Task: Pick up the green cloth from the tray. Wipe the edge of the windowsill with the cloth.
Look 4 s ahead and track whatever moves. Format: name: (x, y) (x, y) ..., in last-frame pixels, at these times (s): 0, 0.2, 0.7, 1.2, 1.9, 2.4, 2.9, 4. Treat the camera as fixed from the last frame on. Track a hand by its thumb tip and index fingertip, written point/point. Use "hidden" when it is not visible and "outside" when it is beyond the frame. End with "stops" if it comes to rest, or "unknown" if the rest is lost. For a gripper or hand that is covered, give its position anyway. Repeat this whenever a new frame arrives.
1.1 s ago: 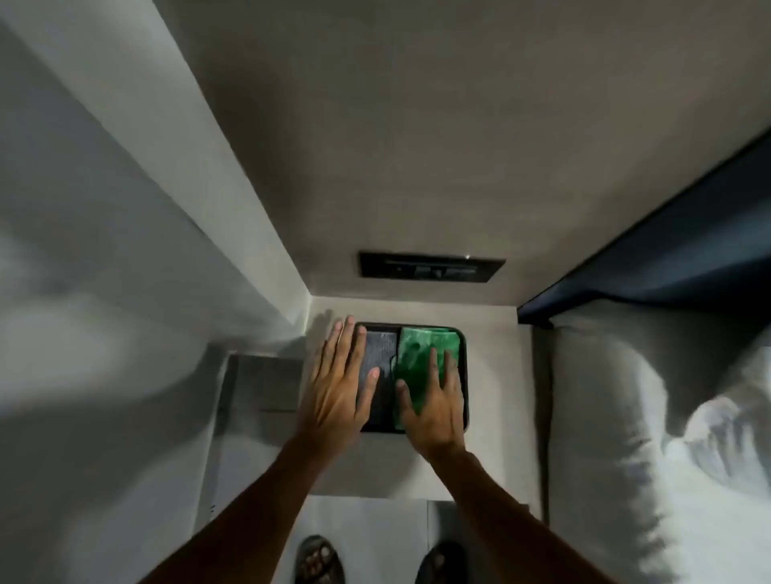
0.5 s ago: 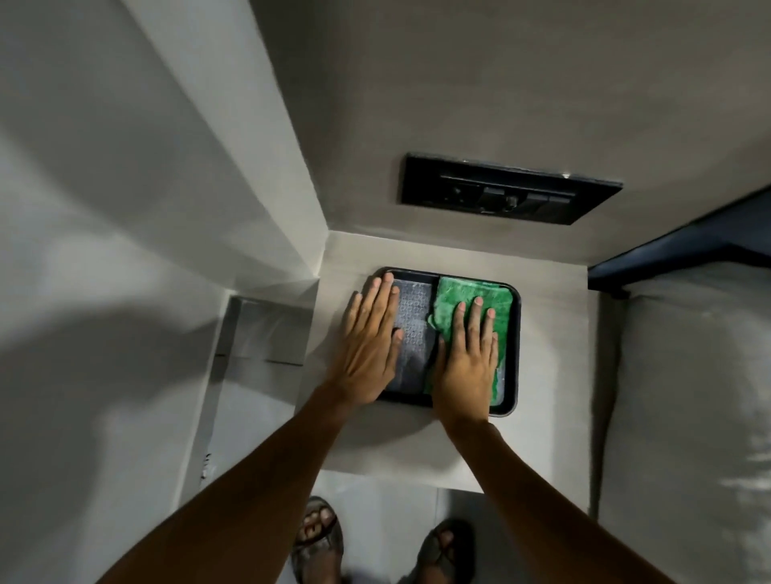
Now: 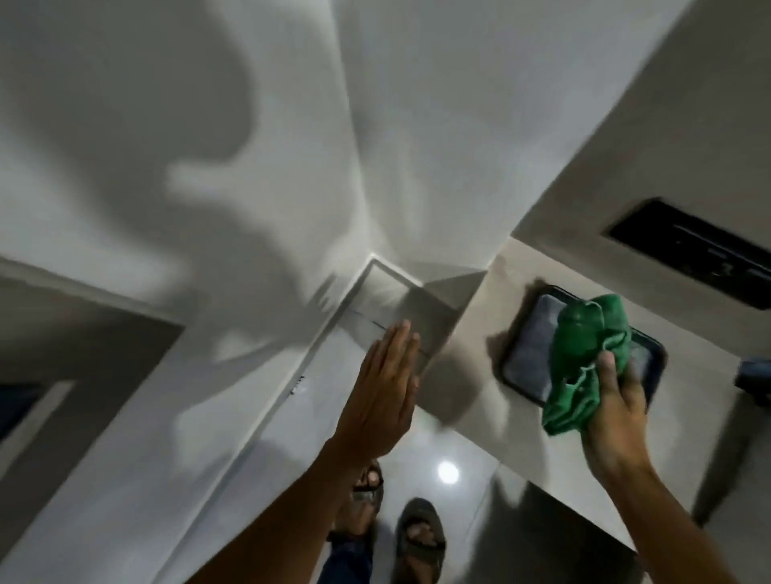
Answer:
green cloth: (585, 359) (460, 370) (309, 378) (304, 400) (308, 396) (313, 384) (318, 378) (291, 422)
left hand: (411, 376)/(411, 335) (336, 422)/(325, 380) (272, 455)/(262, 431) (275, 457)/(271, 447) (278, 460)/(270, 449) (277, 468)/(262, 454) (283, 461)/(264, 445) (280, 471)/(258, 453)
right hand: (608, 360)/(596, 343) (478, 374)/(458, 362) (315, 380)/(300, 376) (315, 411)/(296, 403) (299, 423)/(295, 402) (305, 404)/(300, 383) (308, 395)/(303, 376) (284, 448)/(275, 427)

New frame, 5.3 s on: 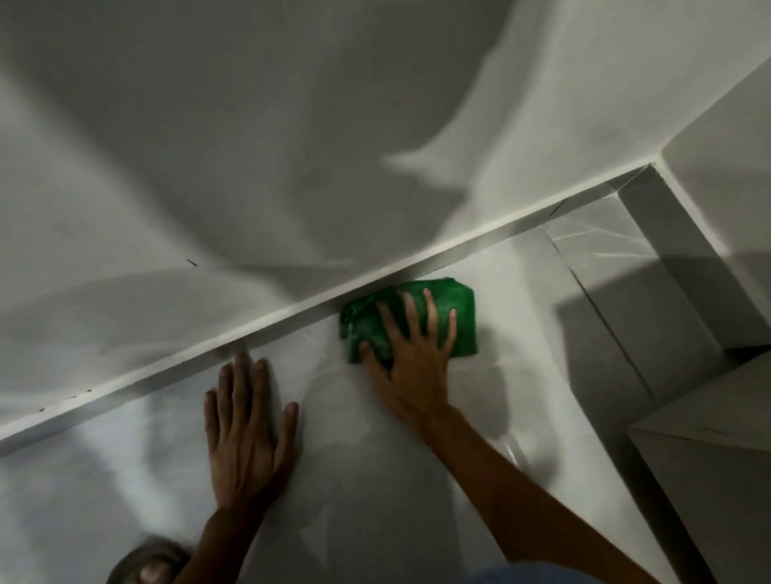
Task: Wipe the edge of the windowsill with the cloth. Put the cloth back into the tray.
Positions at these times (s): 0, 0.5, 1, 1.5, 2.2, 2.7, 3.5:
green cloth: (408, 320) (430, 437) (393, 323) (394, 329) (504, 330) hidden hidden
left hand: (288, 408)/(254, 363) (265, 412)/(232, 372) (270, 411)/(234, 371) (311, 406)/(276, 365) (341, 388)/(304, 322) unknown
right hand: (366, 345)/(382, 307) (403, 478)/(399, 428) (369, 357)/(363, 320) (362, 358)/(359, 327) (580, 297)/(507, 301) unknown

